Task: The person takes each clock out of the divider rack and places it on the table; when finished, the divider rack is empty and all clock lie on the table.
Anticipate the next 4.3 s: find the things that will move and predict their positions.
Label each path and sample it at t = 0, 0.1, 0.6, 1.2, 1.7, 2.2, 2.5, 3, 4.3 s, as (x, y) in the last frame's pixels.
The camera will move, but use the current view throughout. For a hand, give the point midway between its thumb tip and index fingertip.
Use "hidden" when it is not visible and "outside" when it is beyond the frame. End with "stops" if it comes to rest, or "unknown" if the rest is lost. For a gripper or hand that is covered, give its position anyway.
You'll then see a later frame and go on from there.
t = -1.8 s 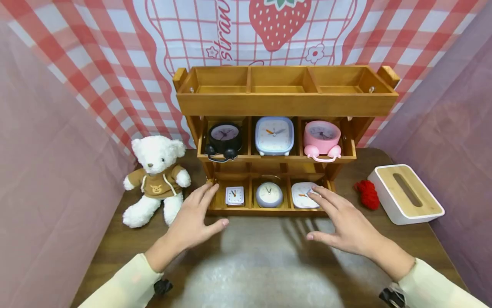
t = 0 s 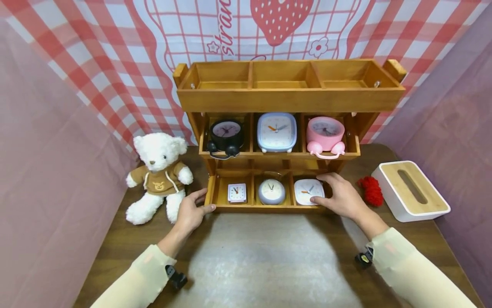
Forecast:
white rounded-square clock: (309, 192) (309, 191) (310, 191) (310, 188) (308, 188) (307, 187) (310, 186) (317, 185) (363, 247)
right hand: (313, 188) (313, 188) (311, 189) (309, 187) (310, 186) (308, 186) (310, 185) (317, 186) (361, 247)

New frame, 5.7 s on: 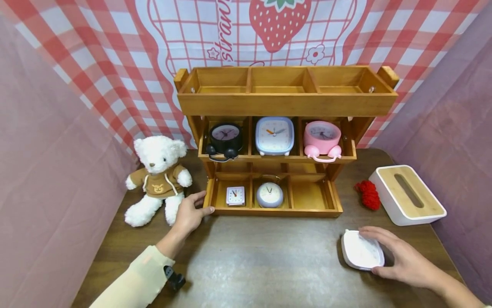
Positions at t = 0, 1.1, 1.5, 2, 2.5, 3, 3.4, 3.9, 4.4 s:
right hand: (364, 251) (365, 249) (358, 234) (320, 211) (289, 202) (273, 194) (269, 193) (267, 191) (265, 190)

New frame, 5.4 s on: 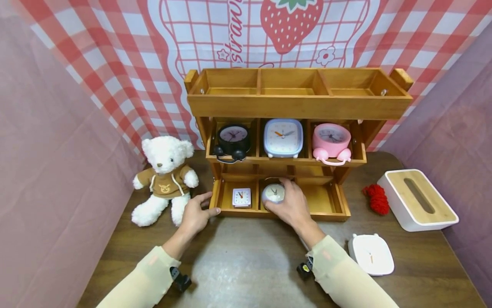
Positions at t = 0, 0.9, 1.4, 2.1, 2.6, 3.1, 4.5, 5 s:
round gray clock with metal ring handle: (274, 196) (271, 195) (272, 194) (288, 203) (306, 232) (310, 254) stops
right hand: (272, 191) (269, 194) (271, 194) (287, 201) (304, 231) (308, 252) (313, 253) (313, 252)

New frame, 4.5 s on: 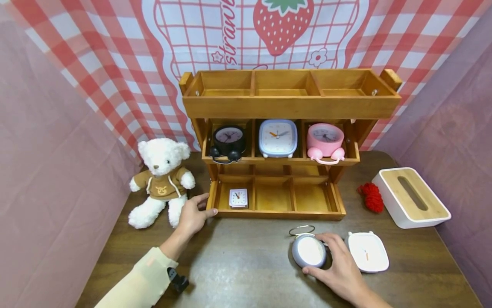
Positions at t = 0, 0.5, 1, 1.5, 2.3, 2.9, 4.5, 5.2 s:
right hand: (309, 252) (309, 250) (302, 229) (271, 209) (244, 196) (234, 196) (234, 195) (242, 203)

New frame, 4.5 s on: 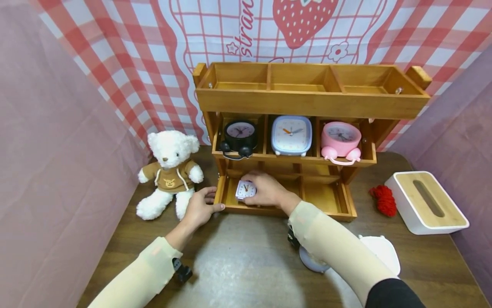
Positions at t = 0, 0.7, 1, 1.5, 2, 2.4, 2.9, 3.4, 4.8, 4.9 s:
small square white clock: (246, 191) (254, 199) (262, 215) (263, 239) (261, 251) stops
right hand: (242, 191) (251, 200) (258, 217) (259, 240) (257, 252) (258, 254) (259, 254) (258, 251) (346, 167) (351, 163)

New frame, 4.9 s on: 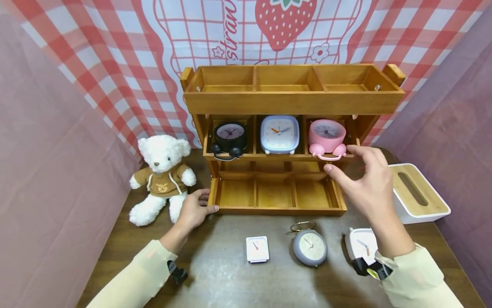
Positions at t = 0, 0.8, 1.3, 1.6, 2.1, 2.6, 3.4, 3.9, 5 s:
pink twin-bell alarm clock: (327, 137) (327, 137) (327, 137) (326, 137) (324, 135) (326, 137) (329, 144) (329, 143) (365, 198)
right hand: (336, 159) (337, 146) (330, 142) (329, 140) (326, 138) (331, 135) (333, 147) (334, 146) (371, 203)

